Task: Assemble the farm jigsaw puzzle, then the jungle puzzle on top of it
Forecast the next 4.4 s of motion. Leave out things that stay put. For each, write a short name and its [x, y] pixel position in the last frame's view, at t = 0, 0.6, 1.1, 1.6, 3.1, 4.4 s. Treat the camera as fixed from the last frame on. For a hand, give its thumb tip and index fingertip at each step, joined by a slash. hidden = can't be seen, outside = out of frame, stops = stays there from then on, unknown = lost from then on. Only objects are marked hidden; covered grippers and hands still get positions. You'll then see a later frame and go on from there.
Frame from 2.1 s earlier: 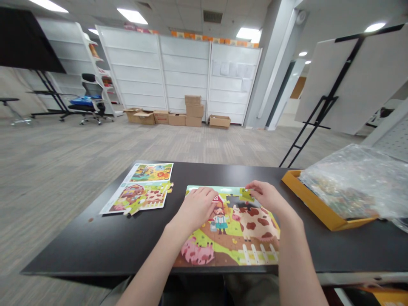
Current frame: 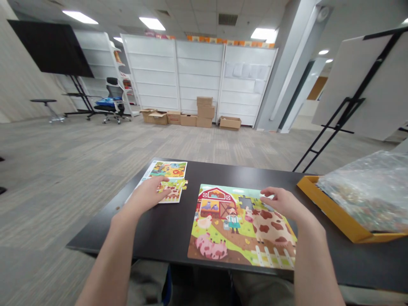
green jigsaw piece: [164, 186] [178, 189] [234, 196] [246, 200] [244, 198] [271, 204]
left hand: [171, 189]/[169, 183] [176, 195]/[178, 181] [233, 204]/[240, 186] [233, 210]/[234, 206] [230, 203]/[229, 192] [207, 202]/[207, 197]
right hand: [262, 197]/[261, 196] [259, 196]/[256, 195] [242, 195]/[240, 193] [252, 197]/[252, 196] [250, 196]/[248, 190] [279, 201]/[276, 200]

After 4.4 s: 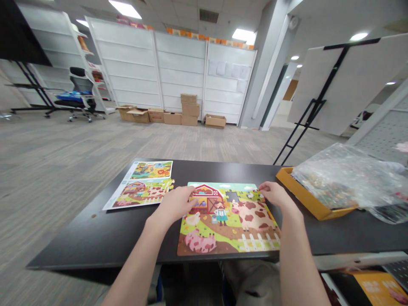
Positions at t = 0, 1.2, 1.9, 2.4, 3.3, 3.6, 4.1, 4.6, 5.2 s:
yellow-green jigsaw piece: [168, 184] [168, 184] [218, 188] [220, 190] [220, 192] [233, 193] [231, 196] [231, 195] hidden
left hand: [195, 199]/[195, 194] [175, 185]/[169, 180] [219, 199]/[219, 180] [212, 188]/[217, 181] [218, 196]/[223, 186] [218, 200]/[222, 197] [228, 212]/[227, 203] [236, 214]/[231, 202] [232, 241]/[228, 221]
right hand: [262, 192]/[259, 191] [251, 187]/[251, 188] [222, 190]/[220, 183] [225, 187]/[223, 185] [223, 192]/[221, 186] [238, 192]/[237, 189] [237, 196]/[235, 193] [238, 190]/[235, 193] [234, 195]/[232, 194]

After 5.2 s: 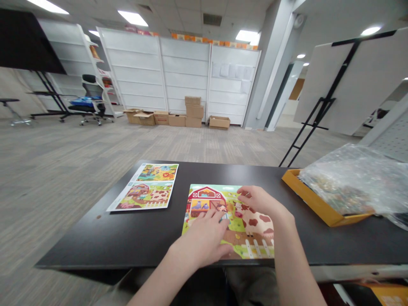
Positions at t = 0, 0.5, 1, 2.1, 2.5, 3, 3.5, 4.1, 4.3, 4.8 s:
farm jigsaw puzzle: [229, 219] [228, 214] [225, 198] [219, 190] stops
empty clear plastic bag: [358, 175] [358, 175] [358, 175] [358, 175] [358, 178] [290, 172] [232, 173] [218, 169] [211, 167] [202, 155]
clear plastic bag for jungle puzzle pieces: hidden hidden hidden hidden hidden [385, 198] [385, 198] [349, 185] [345, 183] [308, 161]
left hand: [235, 247]/[231, 224] [231, 245]/[225, 220] [225, 220]/[220, 203] [218, 201]/[215, 190] [219, 204]/[216, 194] [228, 204]/[221, 183] [223, 184]/[216, 171] [213, 181]/[199, 163] [201, 175]/[194, 162] [172, 169]/[177, 155]
right hand: [238, 198]/[236, 197] [243, 196]/[242, 195] [245, 198]/[244, 198] [351, 196]/[351, 194] [377, 187]/[374, 189] [296, 181]/[289, 162] [301, 186]/[298, 174] [388, 197]/[394, 198] [383, 189]/[391, 186] [325, 147]/[321, 139]

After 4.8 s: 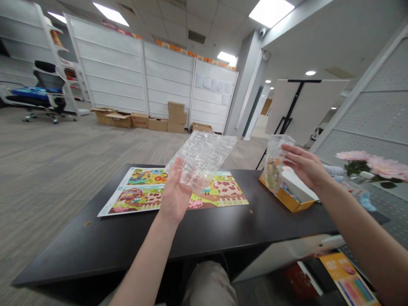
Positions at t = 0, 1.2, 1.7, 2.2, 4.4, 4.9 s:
empty clear plastic bag: [203, 158] [262, 171] [303, 181] [296, 181] stops
clear plastic bag for jungle puzzle pieces: [276, 163] [219, 183] [225, 186] [222, 189] [206, 197] [185, 198]
left hand: [181, 168]/[181, 158] [245, 191]/[236, 173] [220, 193]/[216, 175] [213, 199]/[207, 181] [191, 187]/[186, 177] [169, 187]/[164, 180]
right hand: [285, 154]/[283, 148] [275, 174]/[276, 178] [314, 184]/[324, 189] [305, 178]/[308, 178] unknown

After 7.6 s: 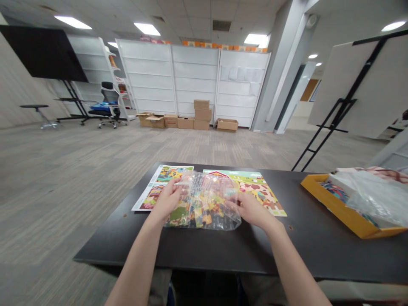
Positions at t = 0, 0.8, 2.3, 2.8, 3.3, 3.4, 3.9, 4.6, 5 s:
clear plastic bag for jungle puzzle pieces: [204, 201] [202, 202] [207, 207] [210, 218] [182, 194] [184, 189] [204, 192] [225, 213] [228, 212]
handful of jungle puzzle pieces: hidden [204, 214] [209, 217] [208, 211] [240, 203] [236, 204] [233, 205] hidden hidden
handful of jungle puzzle pieces: hidden hidden hidden hidden [162, 211] [165, 209] [183, 209] [200, 216] [204, 216]
left hand: [186, 186]/[184, 180] [188, 185]/[185, 179] [190, 187]/[185, 178] [196, 215]/[196, 189] [172, 197]/[166, 181] [171, 194]/[166, 179] [191, 194]/[183, 178] [208, 189]/[208, 189] [206, 186]/[208, 189]
right hand: [226, 204]/[226, 208] [209, 209]/[213, 210] [206, 216]/[204, 201] [211, 210]/[209, 198] [238, 200]/[241, 195] [236, 202]/[239, 197] [236, 197]/[234, 193] [211, 216]/[204, 211] [202, 214]/[196, 196]

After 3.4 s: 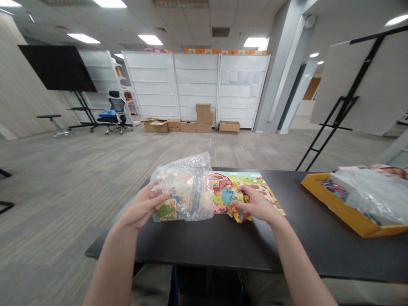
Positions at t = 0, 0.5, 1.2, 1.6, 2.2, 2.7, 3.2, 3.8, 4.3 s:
clear plastic bag for jungle puzzle pieces: [184, 190] [203, 192] [223, 211] [225, 210] [177, 170] [184, 167] [237, 160] outside [380, 190]
handful of jungle puzzle pieces: [235, 203] [231, 204] hidden hidden [229, 214] stops
handful of jungle puzzle pieces: [166, 207] [183, 208] [200, 215] [202, 215] [236, 186] [206, 208] [210, 210] stops
left hand: [171, 194]/[167, 180] [190, 193]/[183, 179] [206, 189]/[207, 189] [204, 186]/[206, 189] [152, 176]/[152, 177] [164, 177]/[164, 175] [213, 176]/[209, 173] [227, 187]/[222, 177] [213, 192]/[213, 184]
right hand: [234, 201]/[237, 197] [234, 196]/[233, 192] [210, 215]/[204, 210] [201, 212]/[195, 195] [235, 183]/[240, 181] [207, 202]/[208, 199] [249, 183]/[247, 187] outside outside/[405, 196]

